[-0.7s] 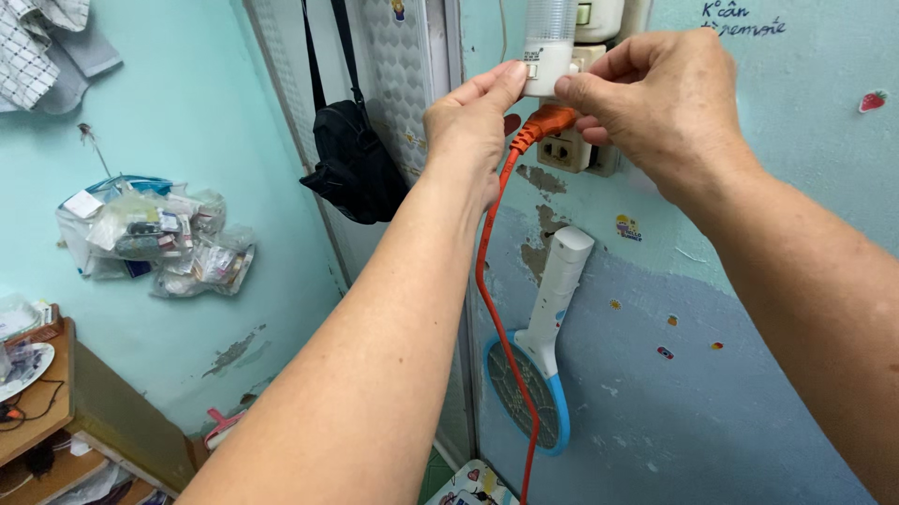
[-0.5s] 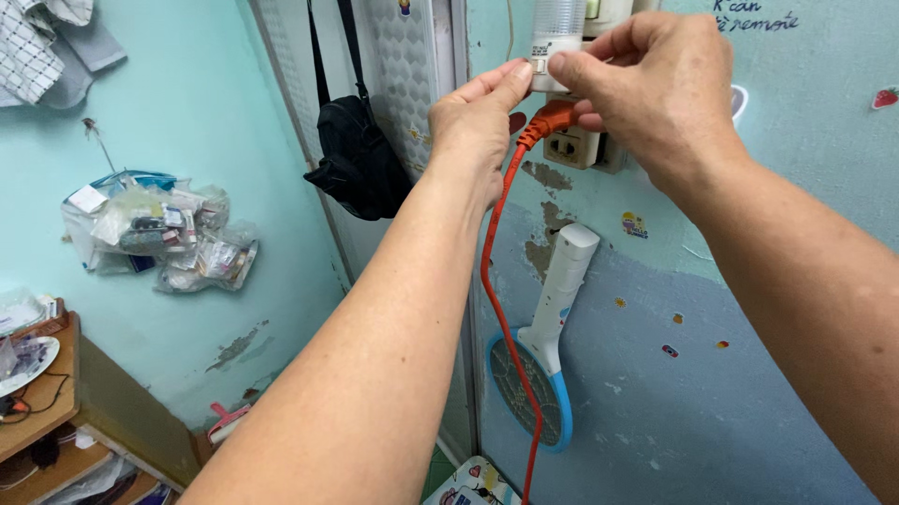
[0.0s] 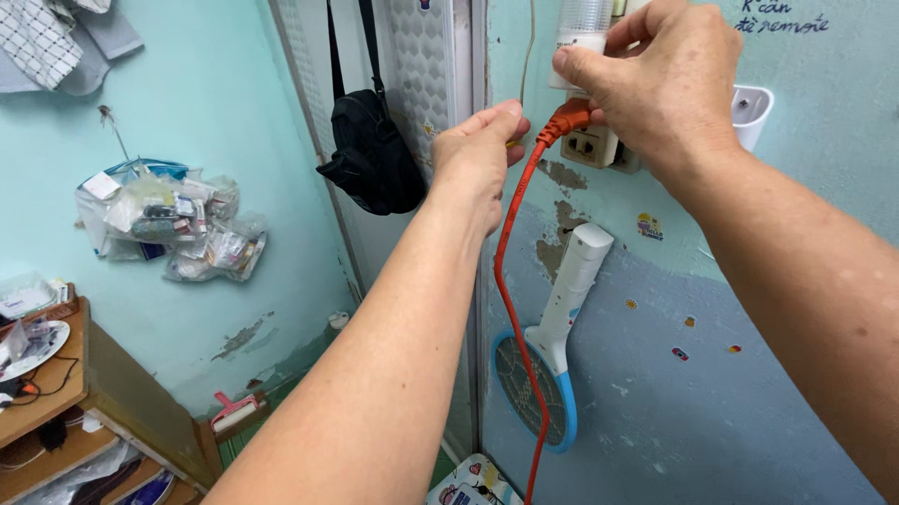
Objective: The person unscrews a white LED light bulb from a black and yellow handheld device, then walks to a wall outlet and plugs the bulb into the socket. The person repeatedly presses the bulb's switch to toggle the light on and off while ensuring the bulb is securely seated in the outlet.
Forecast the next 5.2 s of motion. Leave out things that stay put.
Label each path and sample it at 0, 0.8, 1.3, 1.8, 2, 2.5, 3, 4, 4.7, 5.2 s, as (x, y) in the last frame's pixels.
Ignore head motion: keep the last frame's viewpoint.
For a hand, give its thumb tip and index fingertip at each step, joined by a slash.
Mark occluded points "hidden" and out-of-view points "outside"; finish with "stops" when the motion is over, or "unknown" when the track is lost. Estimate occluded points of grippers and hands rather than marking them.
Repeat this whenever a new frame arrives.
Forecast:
left hand: (519, 109)/(522, 106) (535, 61)/(542, 58) (541, 54)/(555, 53) (540, 56)/(551, 55) (540, 62)/(551, 56) (530, 101)/(534, 98) (515, 95)/(521, 97) (543, 57)/(545, 56) (538, 51)/(549, 45) (536, 55)/(544, 47)
right hand: (572, 54)/(601, 55) (588, 80)/(613, 60) (607, 94)/(615, 92) (605, 98)/(613, 96) (609, 102)/(620, 99) (582, 42)/(609, 55) (584, 46)/(615, 56) (590, 69)/(608, 74) (615, 92)/(626, 110) (611, 92)/(626, 112)

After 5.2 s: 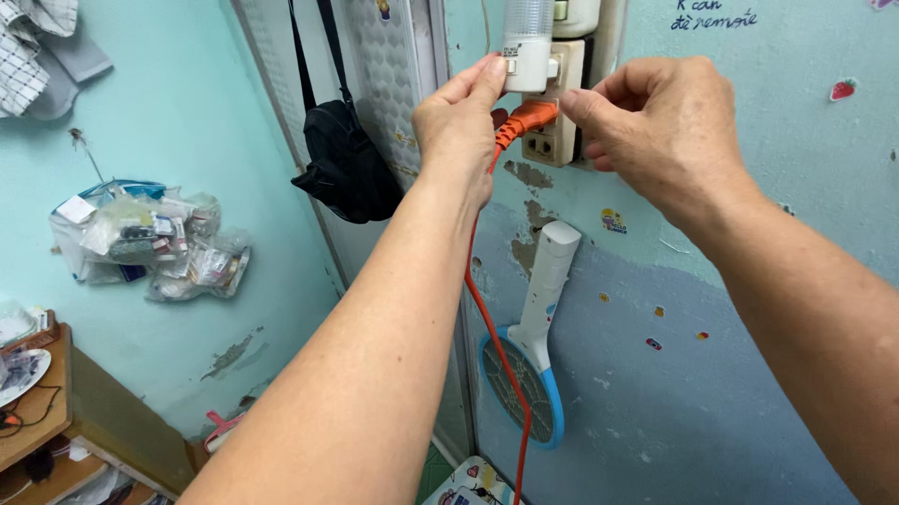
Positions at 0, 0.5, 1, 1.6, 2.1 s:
left hand: (498, 65)/(506, 58) (503, 70)/(511, 62) (497, 87)/(508, 86) (497, 79)/(499, 80) (497, 68)/(501, 69)
right hand: (567, 98)/(585, 117) (568, 91)/(584, 107) (539, 58)/(572, 69) (531, 65)/(564, 71) (595, 9)/(598, 28)

